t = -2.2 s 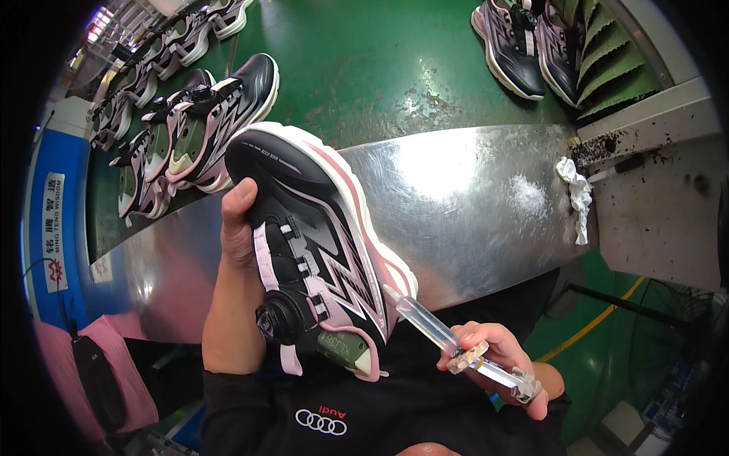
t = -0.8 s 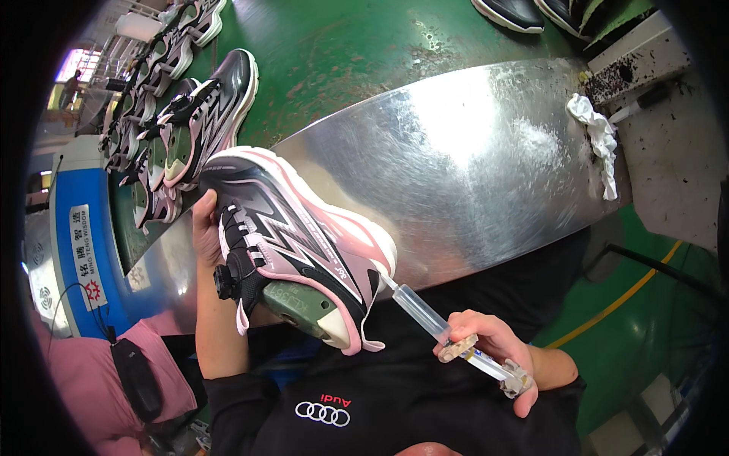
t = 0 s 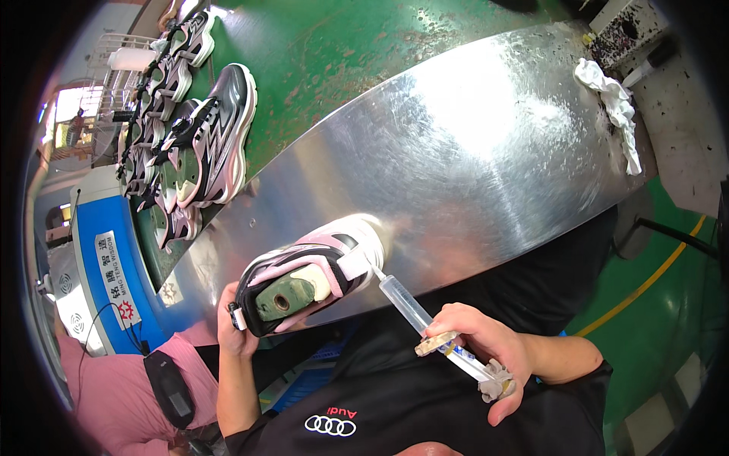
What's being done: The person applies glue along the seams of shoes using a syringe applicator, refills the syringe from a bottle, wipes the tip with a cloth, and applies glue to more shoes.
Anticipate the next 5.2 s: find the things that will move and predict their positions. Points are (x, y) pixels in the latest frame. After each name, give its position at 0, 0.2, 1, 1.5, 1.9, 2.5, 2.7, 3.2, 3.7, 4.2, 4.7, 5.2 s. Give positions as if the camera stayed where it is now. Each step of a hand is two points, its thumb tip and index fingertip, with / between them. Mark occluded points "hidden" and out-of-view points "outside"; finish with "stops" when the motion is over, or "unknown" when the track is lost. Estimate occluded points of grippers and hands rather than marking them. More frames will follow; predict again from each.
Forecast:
clear glue syringe: (439, 335) (434, 339) (428, 350) (468, 413) (523, 434) (519, 427) (506, 411) (484, 389) (492, 369) (551, 227) (539, 166) (529, 172)
black and pink sneaker: (305, 277) (311, 282) (320, 284) (319, 285) (343, 267) (355, 254) (354, 245) (334, 231) (349, 211) (316, 251) outside outside
left hand: (237, 295)/(244, 286) (243, 310)/(250, 302) (319, 369)/(332, 302) (355, 364)/(392, 306) (421, 332)/(451, 269) (438, 292)/(455, 251) (445, 285)/(457, 245) (426, 284)/(465, 249) (439, 265)/(475, 230) (344, 334)/(373, 274) (409, 25)/(428, 34) (225, 195)/(204, 177)
right hand: (487, 427)/(428, 324) (479, 430)/(423, 331) outside/(421, 335) outside/(461, 395) outside/(515, 434) outside/(506, 443) outside/(492, 432) (437, 445)/(462, 412) (445, 423)/(474, 390) (495, 283)/(557, 198) (487, 244)/(543, 151) (479, 233)/(532, 156)

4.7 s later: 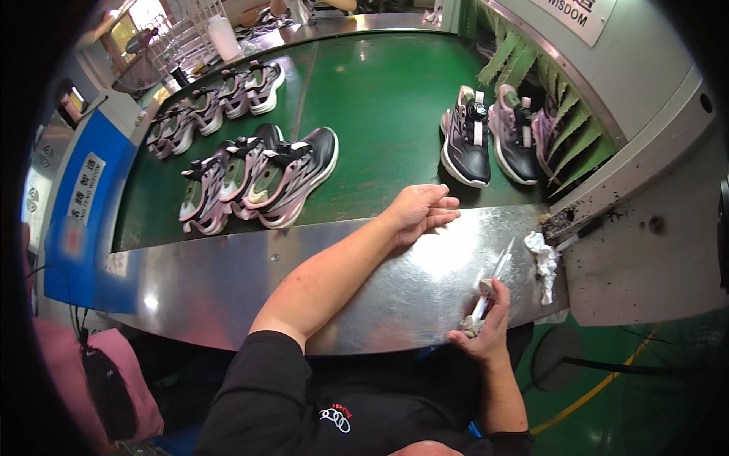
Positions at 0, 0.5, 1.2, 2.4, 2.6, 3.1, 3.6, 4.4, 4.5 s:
clear glue syringe: (487, 292) (481, 293) (486, 300) (464, 325) (443, 329) (430, 328) (440, 323) (432, 344) (432, 347)
black and pink sneaker: (292, 177) (292, 177) (325, 243) (317, 296) (319, 301) (319, 305) (312, 284) (334, 247) (336, 251)
left hand: (444, 185)/(449, 193) (259, 229)/(247, 203) (283, 294)/(255, 233) (326, 290)/(329, 230) (337, 304)/(338, 242) (340, 312)/(338, 248) (326, 286)/(326, 226) (301, 221)/(333, 202) (300, 218)/(329, 199)
right hand: (442, 336)/(492, 284) (439, 326)/(485, 283) (444, 340)/(489, 286) (574, 402)/(472, 301) (569, 401)/(452, 308) (561, 392)/(437, 306) (560, 392)/(453, 306) (507, 400)/(431, 330) (505, 408)/(431, 336)

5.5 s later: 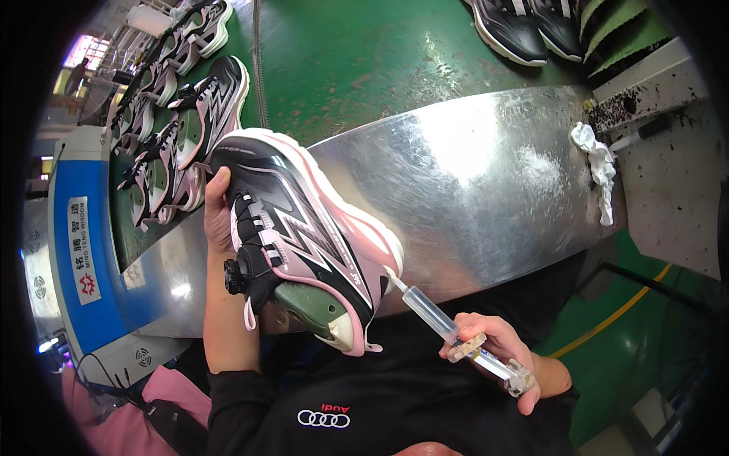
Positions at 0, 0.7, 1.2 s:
clear glue syringe: (460, 339) (429, 330) (422, 331)
black and pink sneaker: (305, 239) (285, 260) (301, 270)
left hand: (220, 168)/(257, 146) (209, 263)/(221, 249) (240, 311)/(244, 280)
right hand: (531, 417)/(458, 327) (465, 418)/(417, 318) (453, 417)/(411, 321)

